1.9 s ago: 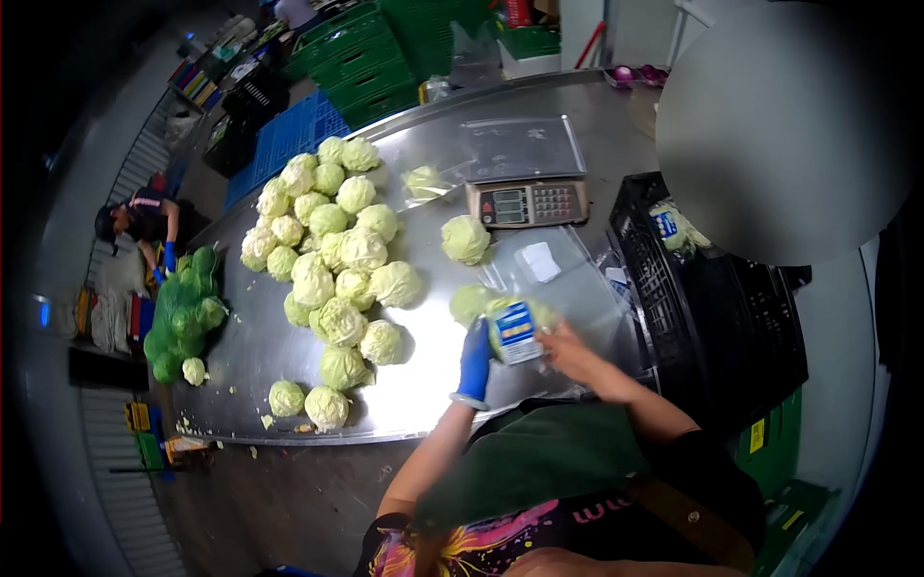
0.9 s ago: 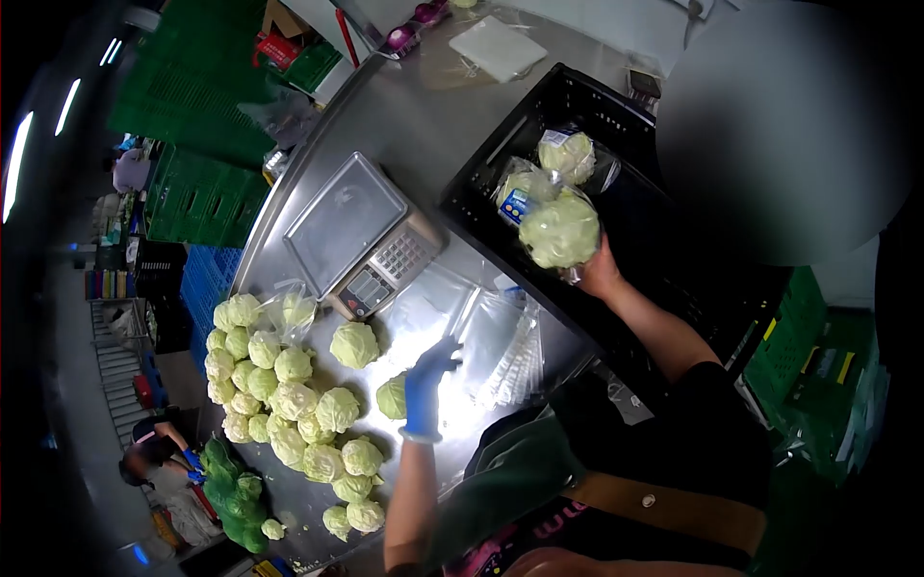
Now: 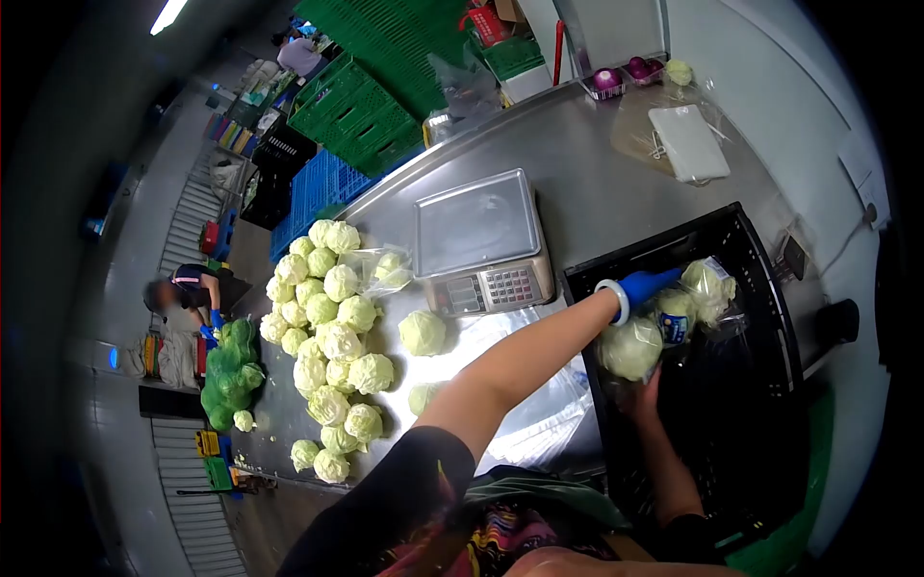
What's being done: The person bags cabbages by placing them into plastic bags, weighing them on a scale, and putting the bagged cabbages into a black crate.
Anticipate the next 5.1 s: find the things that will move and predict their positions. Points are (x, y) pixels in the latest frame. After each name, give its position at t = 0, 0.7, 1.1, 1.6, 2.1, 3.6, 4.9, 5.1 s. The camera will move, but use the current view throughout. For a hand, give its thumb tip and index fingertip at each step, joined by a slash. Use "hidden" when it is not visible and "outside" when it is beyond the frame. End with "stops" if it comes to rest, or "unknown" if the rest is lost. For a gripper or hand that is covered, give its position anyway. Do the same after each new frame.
bagged cabbage with blue label: (630, 348) (613, 330) (613, 330) (613, 330) hidden hidden hidden hidden
pale green cabbage: (338, 340) (338, 340) (338, 340) (338, 340) (338, 340) (392, 424) (452, 472) (442, 474)
clear plastic bag with label: hidden hidden hidden (509, 427) (464, 441) (443, 449) (431, 463) (424, 468)
left hand: (679, 271)/(677, 286) (508, 420)/(507, 409) (511, 442)/(513, 437) (495, 424)/(497, 419) (442, 453)/(443, 450) (458, 477)/(463, 461) (434, 504)/(434, 480) (420, 507)/(419, 492)
right hand: (658, 361)/(627, 345) (650, 359)/(657, 350) (586, 407)/(583, 396) (501, 493)/(510, 479) (457, 490)/(476, 493) (372, 448)/(370, 419) (452, 491)/(467, 467) (443, 491)/(463, 464)

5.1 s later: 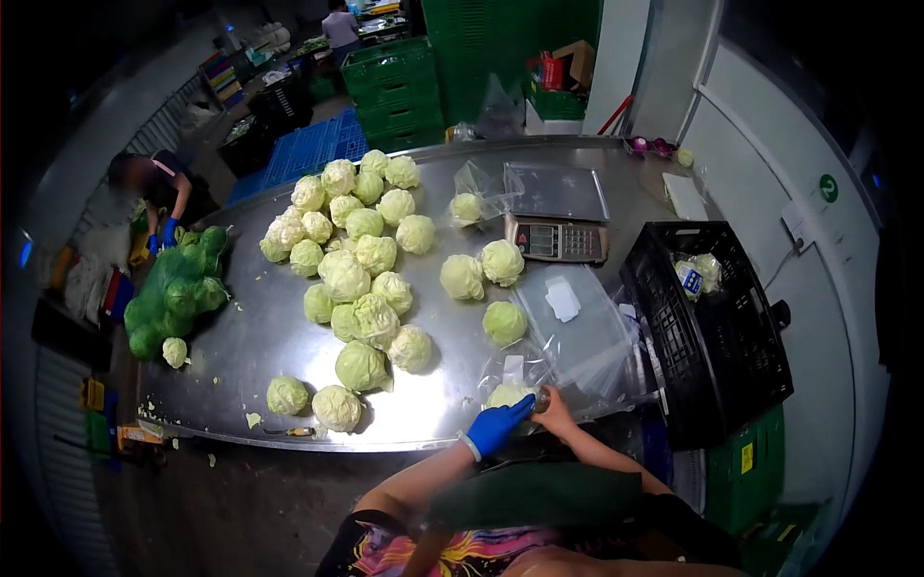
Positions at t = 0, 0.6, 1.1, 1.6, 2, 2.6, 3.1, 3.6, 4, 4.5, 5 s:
clear plastic bag with label: (515, 384) (515, 409) (515, 434) (524, 437) (520, 437) (521, 438) (517, 440) stops
left hand: (516, 430)/(532, 399) (474, 420)/(497, 386) (478, 482)/(462, 459) (491, 476)/(474, 456) (481, 477)/(474, 458) (480, 480)/(473, 464) (480, 488)/(479, 472) (479, 481)/(483, 477) (481, 482)/(488, 488) (498, 500)/(494, 487) (478, 495)/(480, 486)
right hand: (526, 417)/(543, 387) (536, 386)/(539, 380) (573, 454)/(570, 436) (512, 497)/(512, 484) (506, 498)/(507, 484) (518, 494)/(518, 486) (501, 511)/(502, 500) (506, 485)/(501, 473) (532, 468)/(530, 458) (501, 503)/(501, 493) (651, 482)/(647, 478)

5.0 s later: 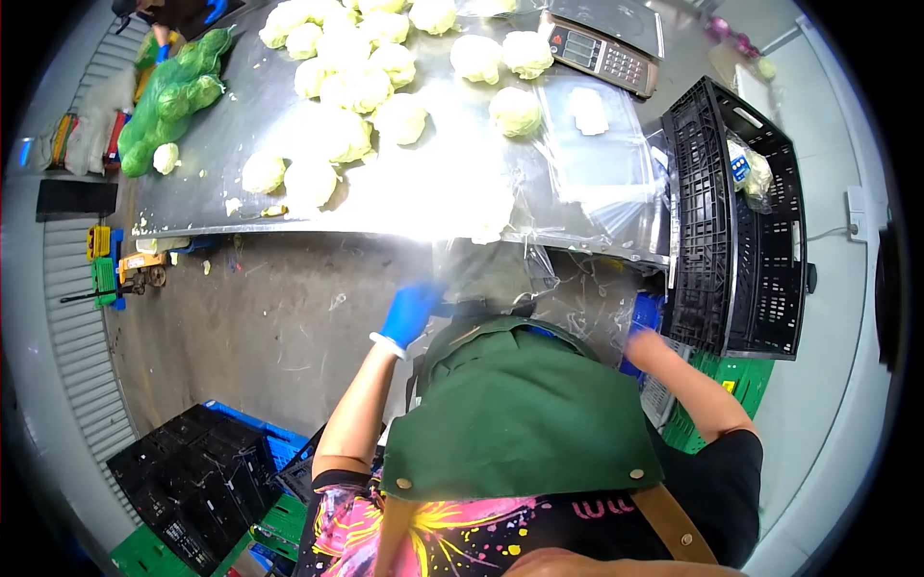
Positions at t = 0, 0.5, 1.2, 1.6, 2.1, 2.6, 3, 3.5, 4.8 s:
pale green cabbage: (482, 211) (482, 211) (487, 211) (498, 193) (671, 142) (761, 227) (758, 213) stops
pale green cabbage: (527, 53) (527, 53) (527, 53) (527, 53) (527, 53) (527, 53) (527, 53) (527, 53) (677, 132)
clear plastic bag with label: (489, 241) (484, 228) (477, 218) (492, 203) (660, 147) (759, 228) (757, 214) stops
clear plastic bag with label: hidden hidden hidden hidden hidden hidden (615, 167) (618, 150) (617, 126)
left hand: (436, 294)/(442, 286) (450, 269)/(463, 246) (445, 209)/(455, 218) (474, 179)/(485, 181) (666, 110)/(666, 122) (589, 158)/(590, 159) (602, 171)/(598, 166) (580, 140)/(584, 135) (600, 156)/(614, 149)
right hand: (631, 358)/(629, 351) (539, 245)/(523, 228) (489, 218)/(470, 180) (499, 186)/(500, 155) (726, 131)/(693, 121) (779, 232)/(772, 227) (771, 218)/(790, 214) (612, 187)/(612, 174) (719, 131)/(682, 108)

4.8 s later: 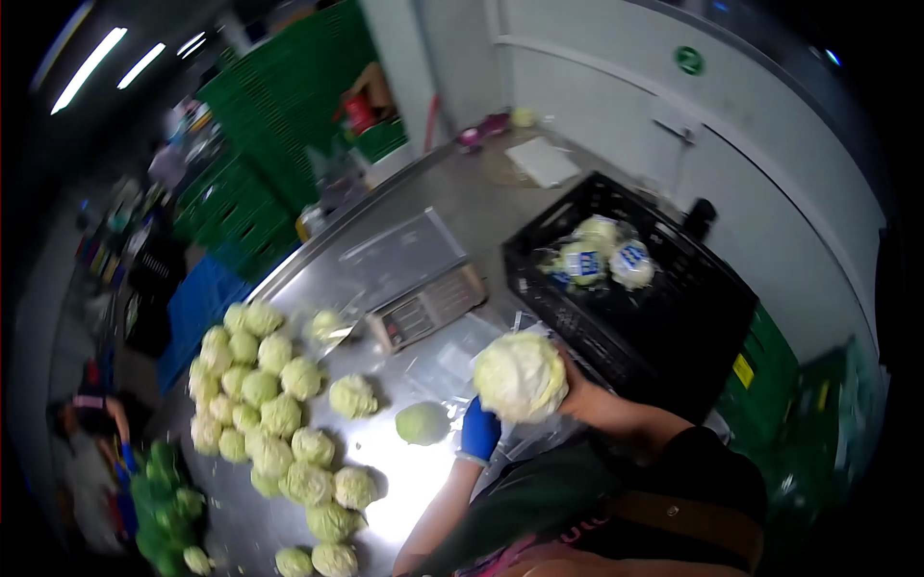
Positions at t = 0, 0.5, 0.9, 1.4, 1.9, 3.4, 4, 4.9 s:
pale green cabbage: (520, 376) (555, 434) (519, 478) (478, 508) (471, 497) (460, 508) stops
clear plastic bag with label: (484, 382) (507, 402) (489, 445) (458, 482) (456, 486) (476, 526) stops
left hand: (494, 418)/(497, 401) (503, 432)/(507, 410) (485, 496)/(484, 459) (470, 525)/(458, 497) (487, 513)/(467, 486) (486, 572)/(475, 559) (500, 563)/(491, 549) outside/(465, 567)
right hand: (545, 338)/(507, 349) (583, 420)/(557, 409) (523, 485)/(518, 445) (478, 519)/(477, 486) (485, 495)/(490, 472) outside (559, 550)/(556, 544) (616, 483)/(601, 482)

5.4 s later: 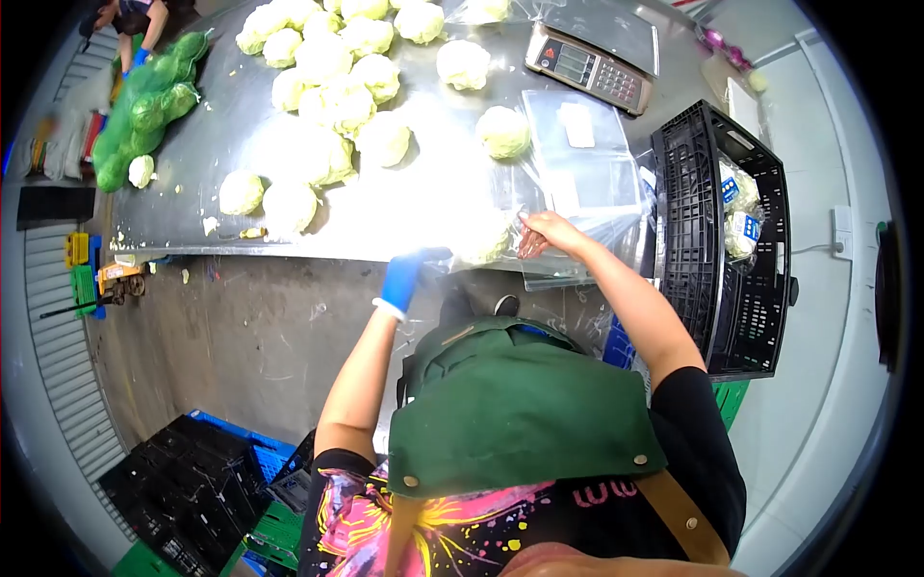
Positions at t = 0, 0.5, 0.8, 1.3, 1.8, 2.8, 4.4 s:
pale green cabbage: (481, 237) (469, 229) (473, 216) (634, 188) (726, 233) stops
pale green cabbage: (348, 107) (348, 107) (348, 107) (348, 107) (348, 107) (348, 107) (545, 209)
clear plastic bag with label: (481, 238) (462, 234) (470, 218) (635, 188) (727, 233) stops
clear plastic bag with label: (569, 209) (569, 209) (569, 209) (575, 208) (582, 206) (509, 181) (490, 205)
left hand: (428, 258)/(440, 249) (438, 246)/(432, 245) (452, 208)/(456, 185) (610, 159)/(617, 154) (578, 220)/(580, 214) (476, 191)/(474, 172) (504, 231)/(510, 213)
right hand: (520, 220)/(523, 244) (486, 257)/(455, 213) (481, 240)/(474, 181) (665, 200)/(643, 184) (738, 239)/(726, 235) (508, 183)/(497, 189) (608, 179)/(550, 174)

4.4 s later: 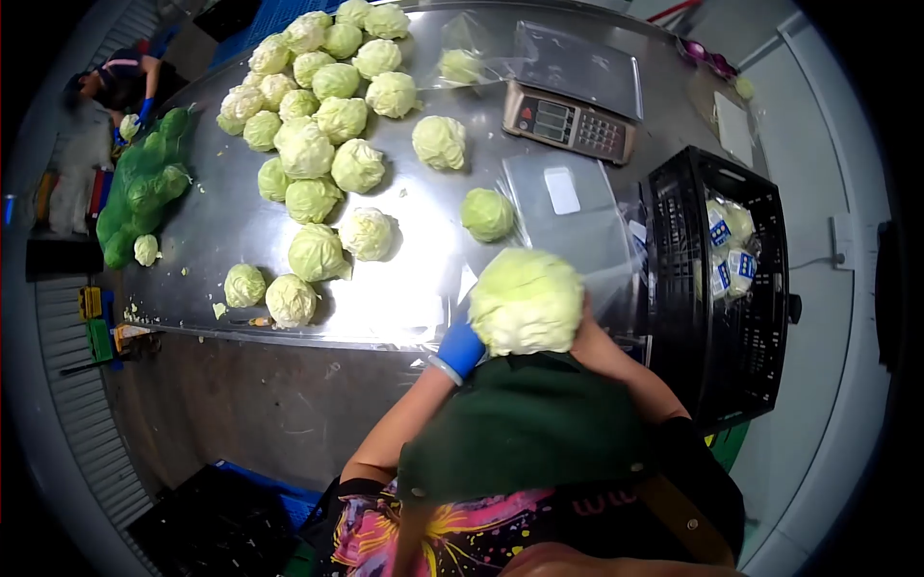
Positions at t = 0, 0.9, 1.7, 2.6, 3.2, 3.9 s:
pale green cabbage: (527, 303) (476, 298) (457, 310) stops
clear plastic bag with label: (476, 296) (465, 287) (462, 351) (472, 360) (457, 339) (441, 318)
left hand: (490, 327)/(494, 308) (467, 341)/(485, 301) (427, 409)/(413, 377) (436, 424)/(424, 394) (419, 376)/(429, 369) (404, 329)/(398, 303)
right hand: (581, 287)/(526, 280) (494, 329)/(507, 301) (518, 383)/(530, 382) (606, 409)/(601, 402) (504, 334)/(505, 341) (467, 342)/(438, 309)

